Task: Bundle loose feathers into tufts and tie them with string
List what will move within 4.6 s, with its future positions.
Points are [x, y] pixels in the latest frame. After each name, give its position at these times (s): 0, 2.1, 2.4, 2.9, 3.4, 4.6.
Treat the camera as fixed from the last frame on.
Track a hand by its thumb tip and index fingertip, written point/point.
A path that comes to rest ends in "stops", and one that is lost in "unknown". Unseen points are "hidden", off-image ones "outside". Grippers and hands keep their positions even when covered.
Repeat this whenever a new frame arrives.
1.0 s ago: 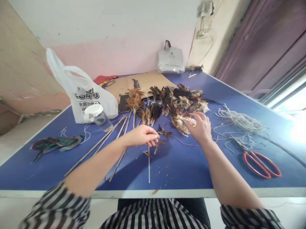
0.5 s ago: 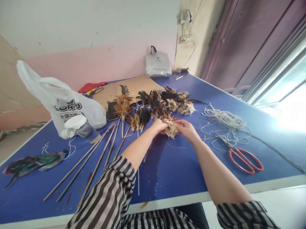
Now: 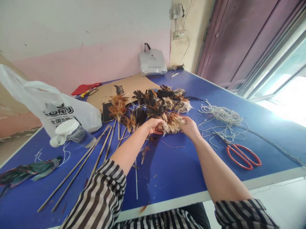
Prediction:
tan and cream feather bundle: [171, 123] [167, 118] [174, 119] [171, 119] [173, 120] [172, 124]
left hand: [165, 123]/[165, 125] [163, 129]/[160, 123] [147, 129]/[147, 127] [130, 149]/[130, 149] [122, 156]/[124, 152] [131, 153]/[132, 148]
right hand: [180, 125]/[180, 119] [165, 133]/[161, 130] [168, 131]/[163, 129] [164, 131]/[162, 131] [154, 135]/[152, 134] [153, 121]/[152, 121]

